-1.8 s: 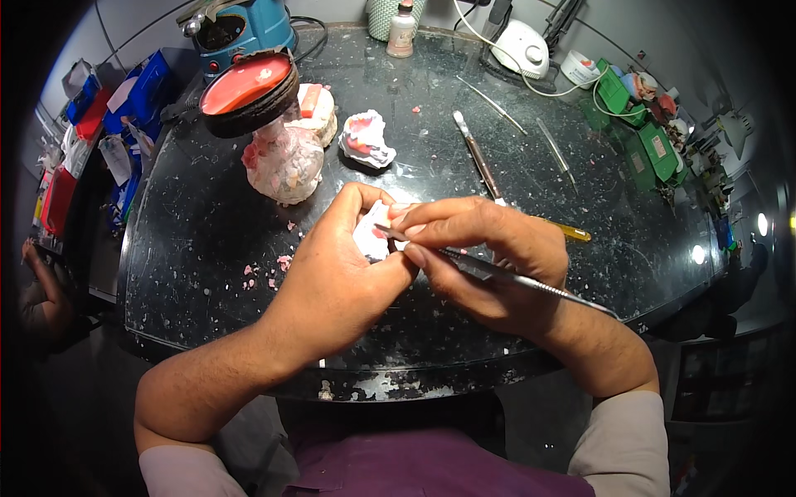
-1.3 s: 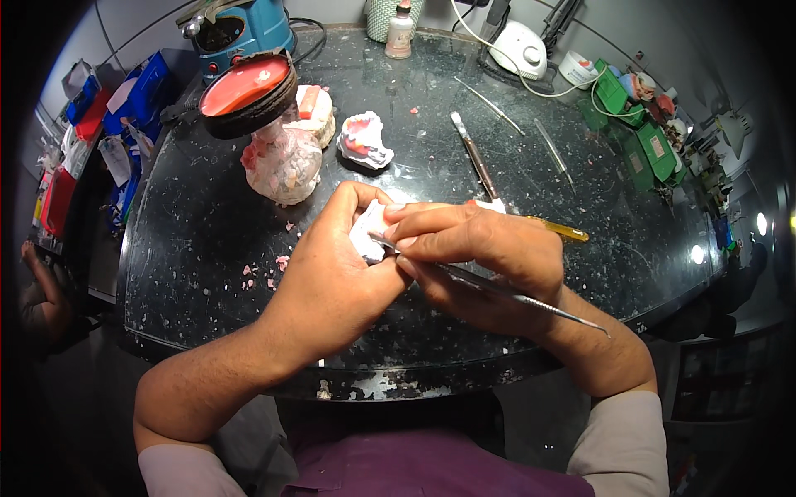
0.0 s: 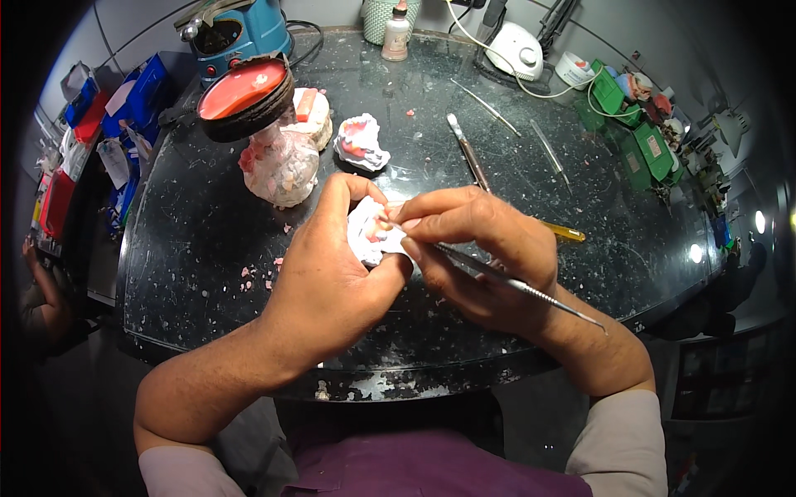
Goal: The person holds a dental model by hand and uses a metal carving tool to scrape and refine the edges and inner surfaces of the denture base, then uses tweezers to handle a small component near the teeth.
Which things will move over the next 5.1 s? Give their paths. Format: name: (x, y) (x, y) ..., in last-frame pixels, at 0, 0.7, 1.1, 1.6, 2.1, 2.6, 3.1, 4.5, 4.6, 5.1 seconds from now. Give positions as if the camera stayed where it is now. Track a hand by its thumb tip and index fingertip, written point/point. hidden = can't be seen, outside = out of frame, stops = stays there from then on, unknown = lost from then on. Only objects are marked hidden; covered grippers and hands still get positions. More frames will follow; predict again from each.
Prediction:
thin metal carving tool with hooked tip: (498, 276) (493, 286) (490, 285) (496, 285) (500, 282) (505, 287) (512, 296) (522, 301) (520, 299) (504, 295)
left hand: (401, 245)/(374, 201) (397, 247)/(377, 203) (399, 248)/(385, 211) (400, 247)/(385, 203) (395, 240)/(394, 189) (392, 237)/(390, 183) (392, 245)/(396, 184) (388, 242)/(397, 184) (386, 239)/(394, 181) (385, 246)/(383, 190)
right hand: (407, 255)/(413, 233) (403, 265)/(409, 245) (403, 264)/(407, 245) (405, 260)/(411, 238) (410, 257)/(414, 234) (413, 258)/(419, 233) (414, 258)/(426, 240) (414, 262)/(431, 250) (415, 262)/(431, 249) (412, 258)/(418, 243)

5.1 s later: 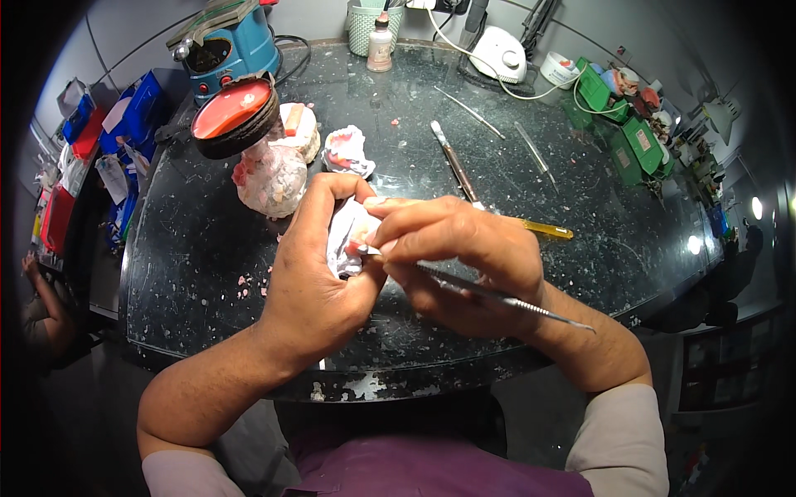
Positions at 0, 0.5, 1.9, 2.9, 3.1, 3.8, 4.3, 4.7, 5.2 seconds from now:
white dental model with pink wax and teeth: (352, 236) (352, 234) (363, 246) (381, 253) (368, 245) (352, 223) (390, 219) (360, 213) (348, 216)
thin metal carving tool with hooked tip: (480, 290) (467, 297) (596, 134) (500, 127) (484, 137) stops
flat-handled steel scalpel: (534, 150) (534, 150) hidden hidden hidden (532, 152) (535, 146) (498, 150) (470, 234)
left hand: (372, 251)/(367, 197) (378, 249)/(364, 197) (397, 277)/(398, 200) (374, 208)/(417, 218) (359, 199)/(403, 212) (361, 255)/(371, 188) (399, 244)/(375, 183) (401, 236)/(347, 195) (388, 228)/(340, 201)
right hand: (395, 260)/(397, 244) (388, 270)/(390, 257) (519, 118)/(507, 128) (501, 137)/(505, 132) (493, 142)/(497, 137) (532, 151)/(544, 147) (537, 144)/(540, 138) (507, 122)/(495, 116) (419, 238)/(403, 198)

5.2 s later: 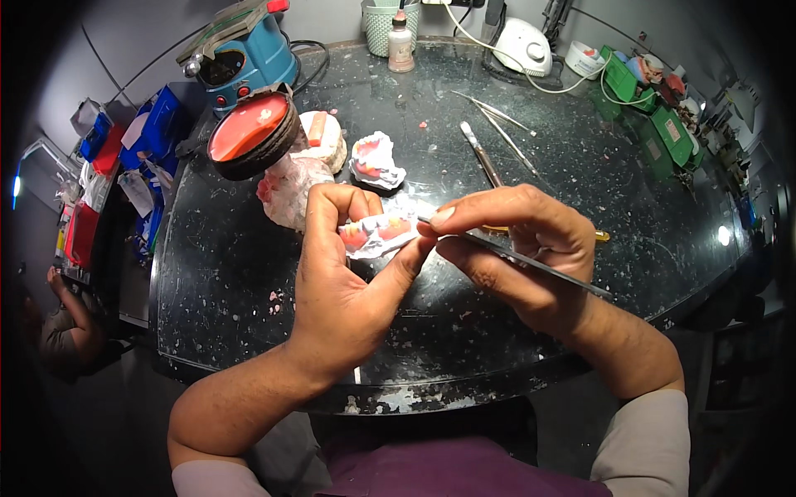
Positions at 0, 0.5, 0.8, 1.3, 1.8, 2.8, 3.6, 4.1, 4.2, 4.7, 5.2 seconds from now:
white dental model with pink wax and teeth: (379, 232) (377, 240) (373, 240) (375, 239) (374, 240) (374, 242) (374, 244) (374, 247) (374, 248) (375, 249) (373, 256)
flat-handled steel scalpel: (507, 252) (502, 280) (502, 281) (501, 279) (501, 282) (503, 277) (504, 278) (508, 279) (510, 281) (516, 285) (522, 302)
left hand: (422, 243)/(370, 217) (408, 243)/(371, 218) (407, 245)/(371, 218) (405, 246)/(370, 221) (401, 249)/(369, 220) (413, 252)/(368, 222) (423, 258)/(368, 221) (423, 266)/(370, 218) (422, 268)/(370, 217) (413, 278)/(370, 215) (419, 290)/(366, 217)
right hand: (454, 255)/(436, 217) (436, 271)/(433, 248) (432, 272)/(431, 247) (431, 270)/(429, 246) (432, 274)/(429, 247) (435, 274)/(426, 249) (437, 275)/(429, 249) (440, 275)/(433, 253) (441, 276)/(432, 256) (445, 277)/(435, 258) (451, 290)/(437, 282)

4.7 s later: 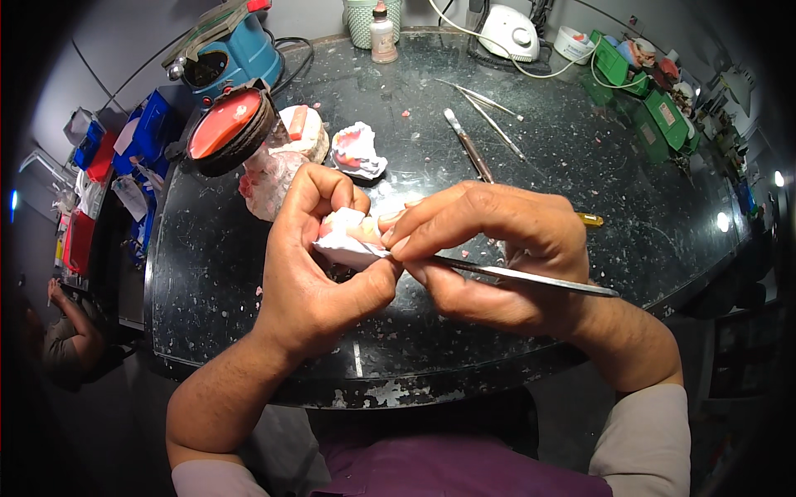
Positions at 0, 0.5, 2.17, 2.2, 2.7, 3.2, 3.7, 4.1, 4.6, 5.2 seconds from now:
white dental model with pink wax and teeth: (351, 239) (347, 246) (348, 254) (349, 255) (348, 262) (364, 277) (355, 241) (351, 223) (357, 228) (362, 230)
flat-handled steel scalpel: (498, 272) (504, 289) (512, 302) (513, 303) (513, 308) (529, 218) (508, 218) (506, 232) (495, 265) (487, 270)
left hand: (391, 267)/(345, 204) (395, 279)/(340, 206) (373, 288)/(343, 200) (372, 289)/(344, 200) (348, 293)/(356, 200) (350, 323)/(403, 217) (347, 194)/(380, 194) (310, 172)/(408, 203) (401, 244)/(395, 172) (402, 244)/(388, 188)
right hand: (422, 266)/(409, 246) (429, 279)/(410, 270) (431, 287)/(415, 280) (431, 286)/(415, 281) (433, 287)/(416, 289) (472, 204)/(463, 178) (450, 222)/(444, 190) (439, 232)/(431, 201) (425, 264)/(415, 239) (410, 263)/(404, 240)

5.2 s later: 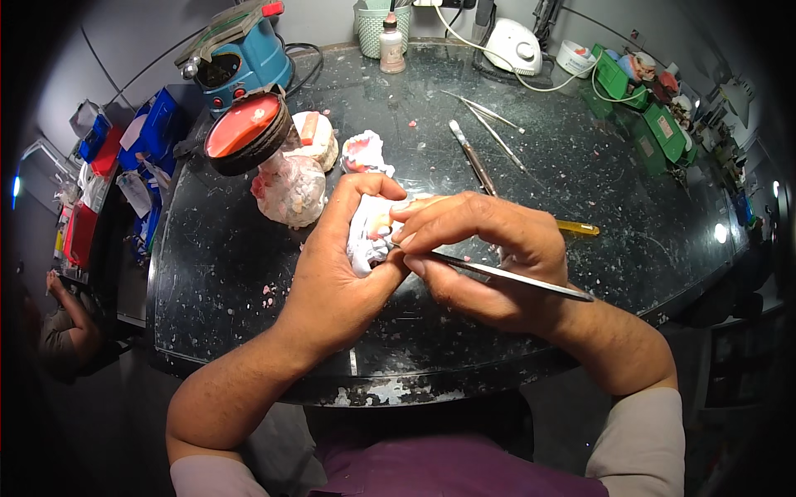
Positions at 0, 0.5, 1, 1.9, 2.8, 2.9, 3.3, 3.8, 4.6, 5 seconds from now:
white dental model with pink wax and teeth: (372, 232) (372, 243) (369, 254) (369, 260) (369, 263) (379, 279) (377, 283) (376, 283) (383, 298) (379, 294)
flat-handled steel scalpel: (490, 271) (508, 258) (521, 286) (528, 281) (527, 312) (534, 313) (538, 300) (537, 300) (539, 308) (545, 310)
left hand: (409, 247)/(398, 194) (391, 266)/(417, 169) (371, 290)/(430, 166) (371, 296)/(439, 173) (369, 311)/(436, 205) (374, 321)/(441, 221) (370, 328)/(451, 226) (369, 326)/(450, 224) (372, 337)/(453, 250) (373, 348)/(444, 257)
right hand: (418, 264)/(415, 241) (442, 252)/(437, 225) (458, 260)/(454, 266) (450, 268)/(448, 269) (440, 286)/(427, 286) (444, 278)/(434, 279) (457, 288)/(467, 292) (458, 291)/(466, 294) (451, 300)/(454, 304) (461, 298)/(474, 305)

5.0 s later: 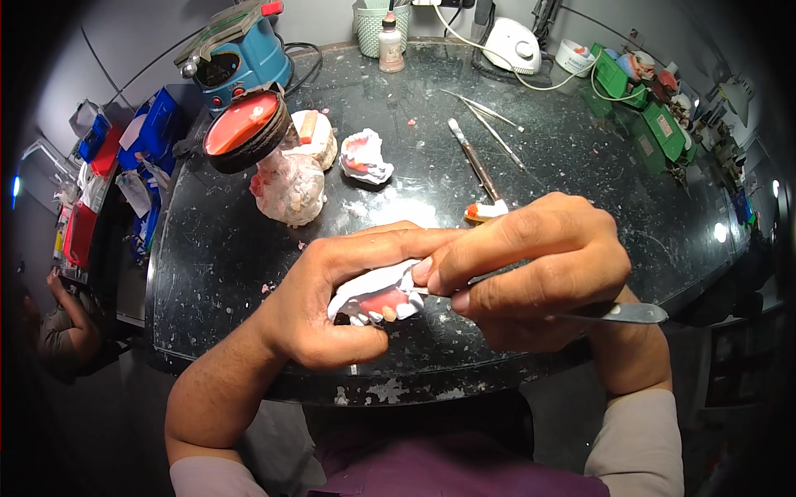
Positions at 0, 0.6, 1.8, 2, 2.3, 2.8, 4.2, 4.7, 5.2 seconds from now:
white dental model with pink wax and teeth: (377, 293) (376, 291) (380, 286) (398, 306) (382, 256) (386, 237) (381, 235) (365, 234) (348, 251)
flat-handled steel scalpel: (545, 308) (543, 308) (528, 278) (528, 286) (527, 285) (510, 262) (504, 259) (563, 221) (558, 257)
left hand: (370, 348)/(442, 255) (374, 346)/(444, 256) (375, 328)/(439, 266) (389, 339)/(426, 302) (407, 288)/(429, 227) (405, 273)/(399, 188) (403, 271)/(399, 183) (371, 287)/(404, 174) (380, 270)/(361, 183)
right hand: (459, 297)/(472, 303) (454, 304)/(463, 301) (435, 298)/(444, 285) (436, 302)/(444, 288) (444, 266)/(447, 265) (432, 264)/(431, 243) (428, 264)/(422, 244) (510, 178)/(447, 130) (506, 202)/(439, 190)

